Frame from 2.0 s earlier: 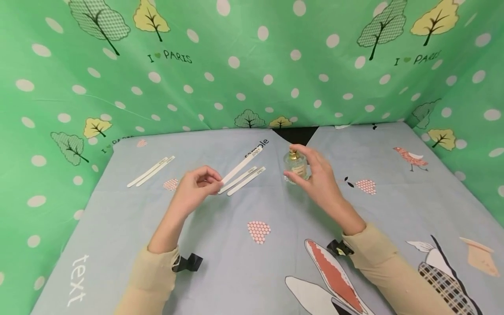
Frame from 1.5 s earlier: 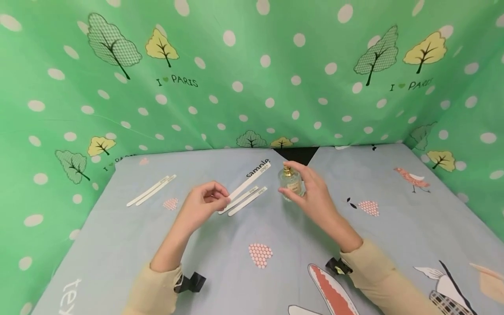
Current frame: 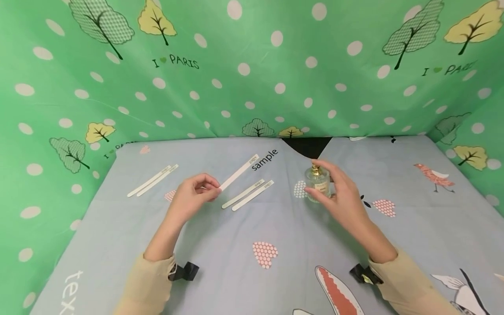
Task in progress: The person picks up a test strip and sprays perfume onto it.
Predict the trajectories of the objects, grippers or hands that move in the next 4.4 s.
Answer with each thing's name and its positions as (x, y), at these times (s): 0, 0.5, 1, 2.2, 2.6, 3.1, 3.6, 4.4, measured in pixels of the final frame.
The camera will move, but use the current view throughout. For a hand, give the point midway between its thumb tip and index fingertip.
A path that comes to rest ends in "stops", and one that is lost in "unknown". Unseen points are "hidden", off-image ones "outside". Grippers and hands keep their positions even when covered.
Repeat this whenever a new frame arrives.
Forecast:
glass perfume bottle: (317, 181) (317, 184) (316, 184) (319, 195) (317, 199) (312, 203) (311, 203) (318, 202)
white paper test strip: (239, 172) (234, 179) (236, 189) (233, 194) stops
left hand: (215, 191) (212, 193) (213, 200) (159, 195) (136, 192) (131, 193) (134, 193) (137, 193)
right hand: (308, 177) (309, 179) (308, 180) (310, 190) (308, 193) (303, 197) (301, 196) (307, 196)

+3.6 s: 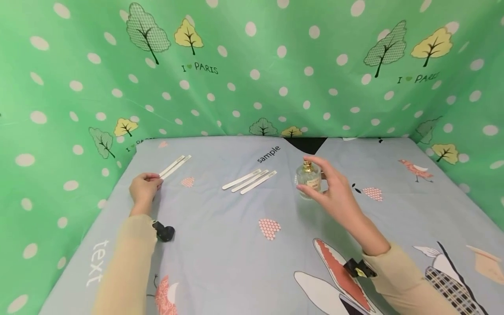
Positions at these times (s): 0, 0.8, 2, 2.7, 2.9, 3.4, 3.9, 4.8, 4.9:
white paper test strip: (173, 170) (179, 168) (205, 157) (219, 154) (223, 153) (230, 155) (238, 160) (253, 163) (255, 162)
left hand: (154, 179) (157, 180) (186, 170) (199, 168) (202, 168) (210, 171) (216, 175) (230, 178) (231, 178)

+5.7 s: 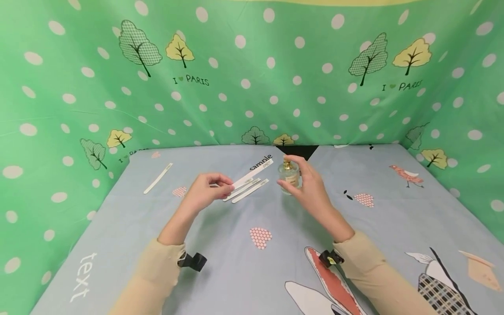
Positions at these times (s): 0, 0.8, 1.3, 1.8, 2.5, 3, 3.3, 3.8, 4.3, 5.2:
glass perfume bottle: (289, 175) (295, 176) (299, 177) (301, 178) (302, 177) (303, 178) (304, 178) (305, 179) (304, 179) (303, 190)
white paper test strip: (253, 172) (250, 174) (239, 176) (234, 176) (228, 182) (225, 191) stops
left hand: (229, 188) (223, 186) (214, 182) (209, 181) (207, 186) (201, 188) (192, 188) (170, 187) (144, 186) (138, 197)
right hand: (279, 169) (285, 169) (289, 171) (291, 172) (293, 172) (293, 172) (294, 173) (295, 173) (294, 174) (294, 184)

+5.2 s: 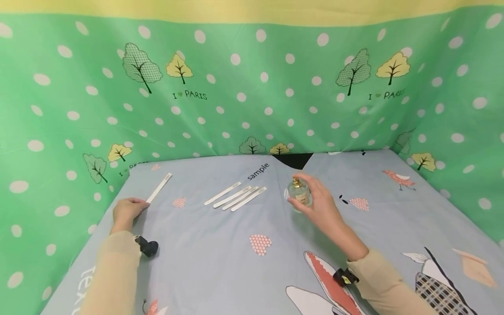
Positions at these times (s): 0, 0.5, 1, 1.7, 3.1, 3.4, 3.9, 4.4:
glass perfume bottle: (298, 193) (298, 195) (299, 195) (296, 191) (287, 188) (284, 186) (285, 185) (297, 180)
white paper test strip: (158, 189) (157, 188) (154, 188) (164, 183) (239, 181) (249, 183) (254, 184) (236, 174)
left hand: (139, 207) (139, 208) (137, 210) (146, 203) (215, 200) (224, 202) (230, 203) (214, 195)
right hand: (290, 188) (289, 192) (290, 191) (287, 188) (276, 183) (274, 181) (274, 179) (289, 176)

